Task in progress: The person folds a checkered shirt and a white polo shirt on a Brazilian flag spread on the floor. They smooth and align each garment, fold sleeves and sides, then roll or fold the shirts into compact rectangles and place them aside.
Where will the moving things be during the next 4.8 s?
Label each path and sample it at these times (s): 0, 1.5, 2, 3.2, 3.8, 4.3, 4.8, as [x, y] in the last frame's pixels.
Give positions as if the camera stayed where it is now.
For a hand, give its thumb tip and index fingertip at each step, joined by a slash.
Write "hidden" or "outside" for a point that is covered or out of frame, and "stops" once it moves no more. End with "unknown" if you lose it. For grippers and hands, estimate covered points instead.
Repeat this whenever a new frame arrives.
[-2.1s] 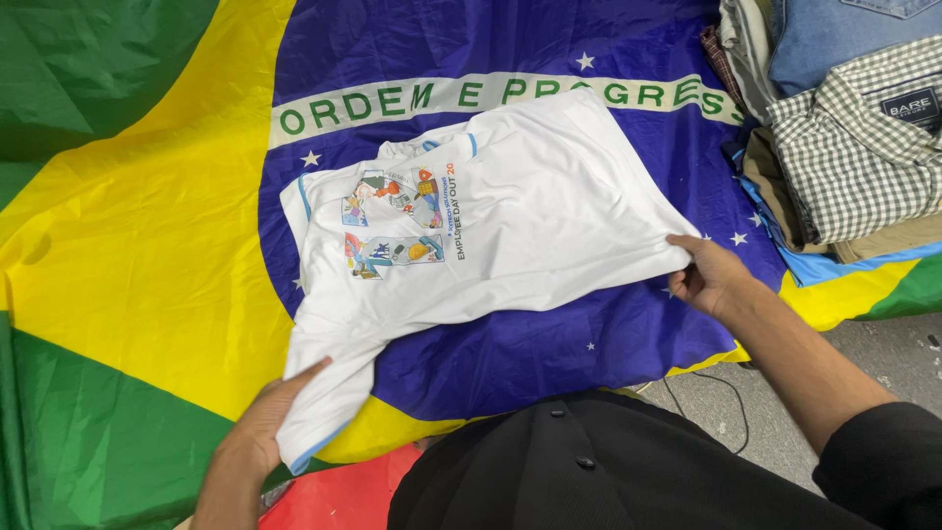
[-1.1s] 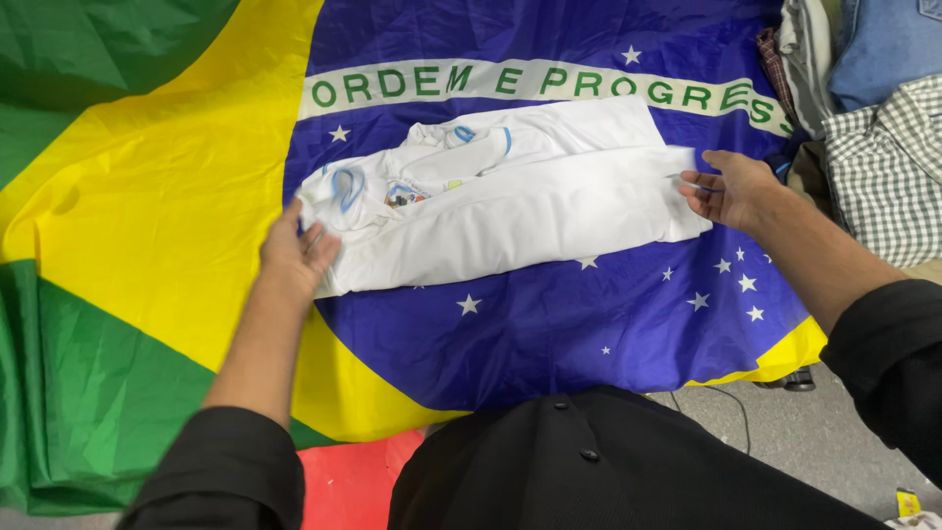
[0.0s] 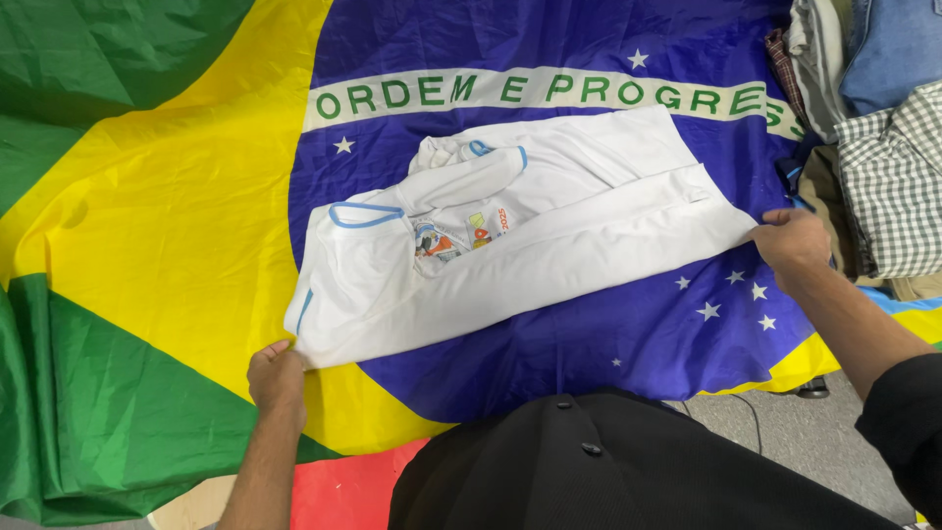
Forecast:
white polo shirt with blue trim: [512, 236] [496, 215] [496, 216] [508, 228] [471, 92] [490, 103] [502, 214]
left hand: [288, 350]/[283, 344] [179, 213]/[205, 206] [222, 265]/[247, 261] [295, 330]/[263, 272] [163, 10]/[184, 13] [218, 240]/[210, 214] [290, 416]/[282, 410]
right hand: [752, 229]/[766, 217] [763, 142]/[750, 139] [697, 225]/[694, 211] [737, 200]/[735, 188] unknown

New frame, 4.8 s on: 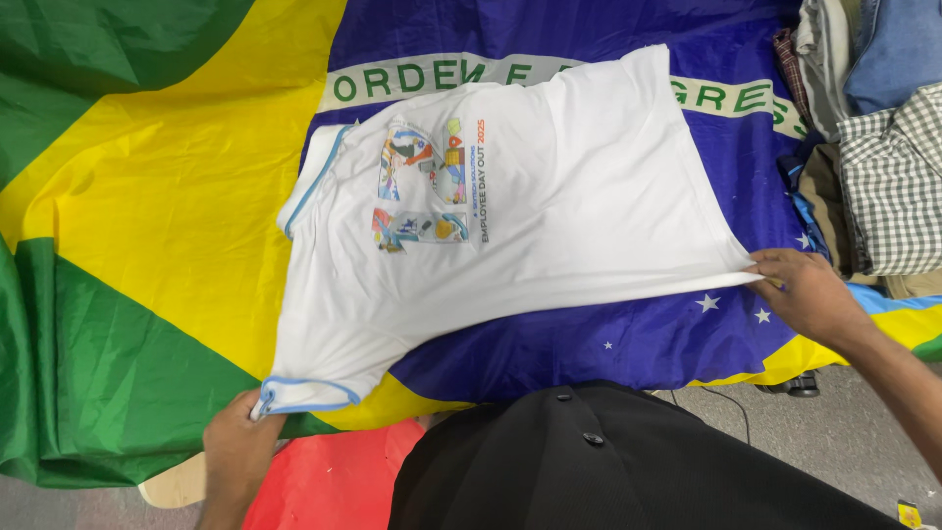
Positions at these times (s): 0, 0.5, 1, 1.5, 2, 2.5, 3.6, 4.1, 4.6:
white polo shirt with blue trim: [508, 206] [514, 186] [520, 175] [527, 193] [529, 199] [523, 200] stops
left hand: [284, 400]/[277, 393] [303, 239]/[298, 239] [325, 296]/[309, 290] [313, 339]/[302, 335] [412, 303]/[385, 266] [405, 299]/[381, 262] [314, 247]/[289, 241] [351, 258]/[342, 224] [364, 204]/[358, 194]
right hand: [755, 282]/[751, 266] [723, 185]/[725, 189] [725, 229]/[739, 218] [744, 230]/[757, 209] [631, 243]/[656, 203] [637, 260]/[659, 218] [647, 266]/[664, 217] [646, 267]/[660, 222] [652, 271]/[662, 226]

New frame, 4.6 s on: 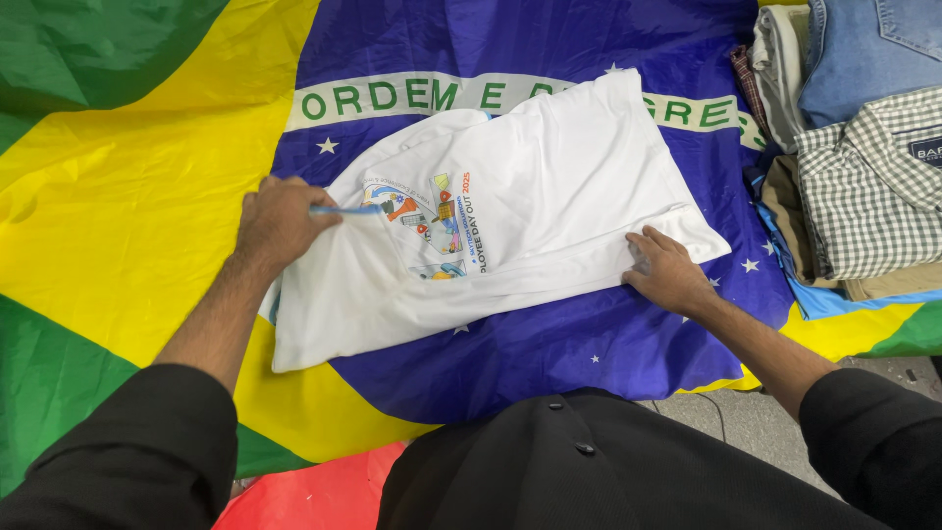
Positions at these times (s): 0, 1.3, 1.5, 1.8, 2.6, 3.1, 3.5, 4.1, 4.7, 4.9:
white polo shirt with blue trim: [497, 218] [499, 241] [499, 237] [496, 241] [473, 261] [476, 256] [486, 260] [511, 275] stops
left hand: [334, 224]/[327, 214] [283, 406]/[257, 417] [318, 320]/[287, 303] [412, 178]/[390, 146] [277, 147]/[294, 156] [280, 135]/[285, 123] [257, 295]/[270, 289] [363, 280]/[335, 298] [292, 258]/[276, 269] [331, 282]/[307, 299]
right hand: [627, 280]/[634, 235] [707, 281]/[724, 281] [682, 222]/[691, 203] [578, 148]/[574, 128] [576, 155]/[576, 144] [575, 158]/[572, 145] [623, 181]/[626, 173] [654, 188]/[657, 196] [674, 186]/[674, 187] [656, 192]/[658, 198]

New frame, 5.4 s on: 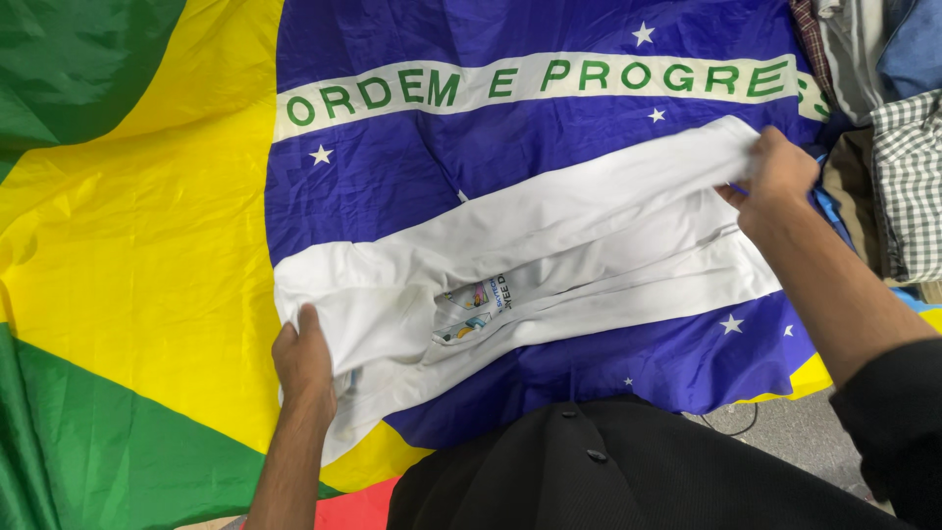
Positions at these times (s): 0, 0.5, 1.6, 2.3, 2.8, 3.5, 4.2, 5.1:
white polo shirt with blue trim: [530, 268] [533, 274] [524, 260] [508, 251] [518, 252] [515, 249] [516, 253] [494, 249]
left hand: [312, 308]/[322, 318] [323, 282]/[314, 313] [279, 257]/[277, 262] [391, 325]/[360, 299] [399, 358]/[394, 331] [496, 290]/[487, 277] [356, 359]/[304, 360] [278, 335]/[221, 327]
right hand: [750, 148]/[751, 155] [719, 168]/[730, 188] [742, 124]/[735, 133] [704, 172]/[706, 167] [757, 234]/[767, 216] [709, 202]/[714, 193] [715, 186]/[743, 171] [715, 200]/[725, 207]

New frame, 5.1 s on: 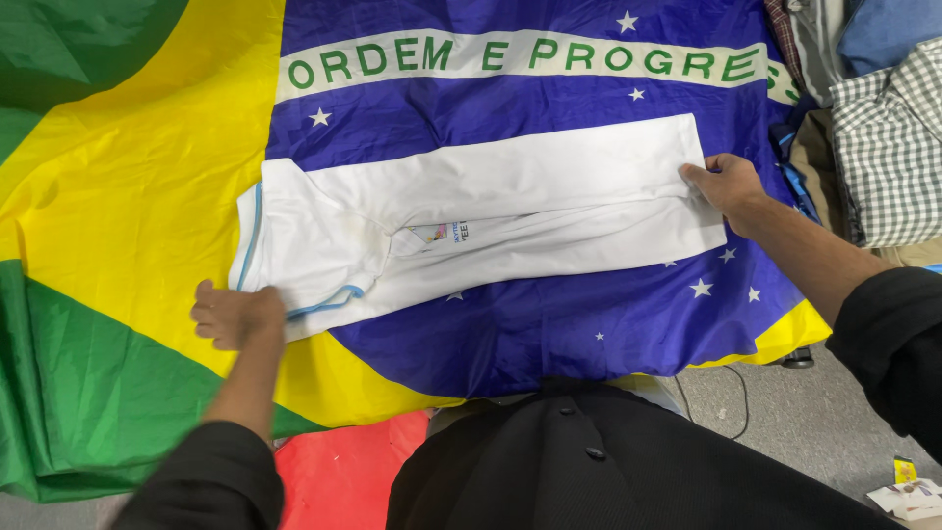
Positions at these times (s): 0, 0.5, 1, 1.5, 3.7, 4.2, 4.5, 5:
white polo shirt with blue trim: [478, 218] [451, 221] [492, 214] [498, 212] [518, 199] [493, 200] [504, 181] [531, 198]
left hand: [272, 288]/[219, 277] [682, 265]/[663, 241] [751, 246]/[737, 236] [726, 228]/[715, 226] [530, 230]/[538, 222] [440, 261]/[439, 252] [462, 260]/[436, 264] [466, 230]/[460, 231]
right hand: [684, 170]/[695, 179] [656, 138]/[674, 125] [673, 96]/[688, 91] [646, 75]/[652, 77] unknown

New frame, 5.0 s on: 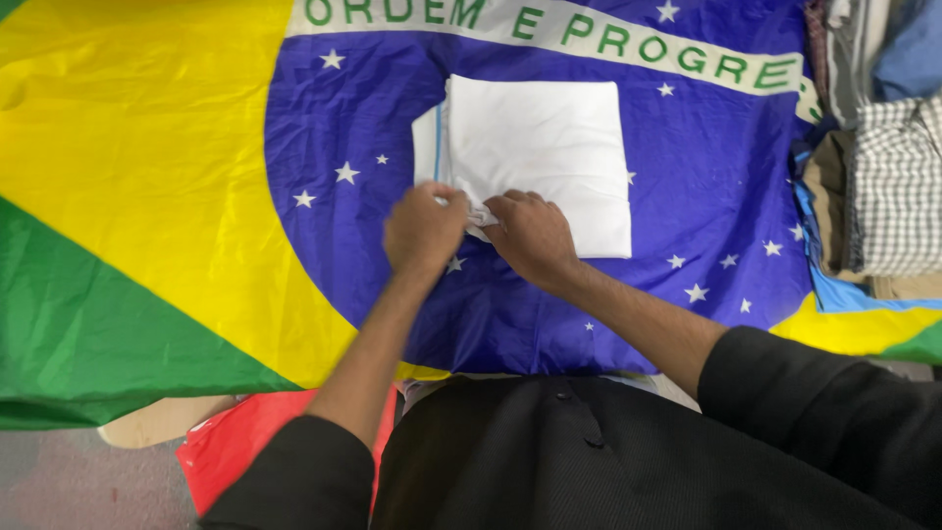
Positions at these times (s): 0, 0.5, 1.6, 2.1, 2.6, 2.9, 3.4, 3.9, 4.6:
white polo shirt with blue trim: [527, 169] [559, 176] [489, 180] [479, 166] [497, 180] [504, 183] [511, 188] [507, 192] [513, 202]
left hand: [455, 192]/[450, 194] [496, 110]/[470, 109] [363, 107]/[374, 114] [413, 240]/[385, 225] [387, 263]/[390, 262] [429, 256]/[423, 260] [436, 255]/[427, 276] [432, 235]/[417, 234] [425, 144]/[401, 146]
right hand: [488, 228]/[488, 210] [520, 249]/[512, 230] [585, 88]/[587, 80] [585, 161]/[588, 171] [613, 233]/[621, 239] [614, 228]/[618, 239] [623, 242]/[626, 252] [612, 207]/[617, 207] [575, 128]/[585, 130]

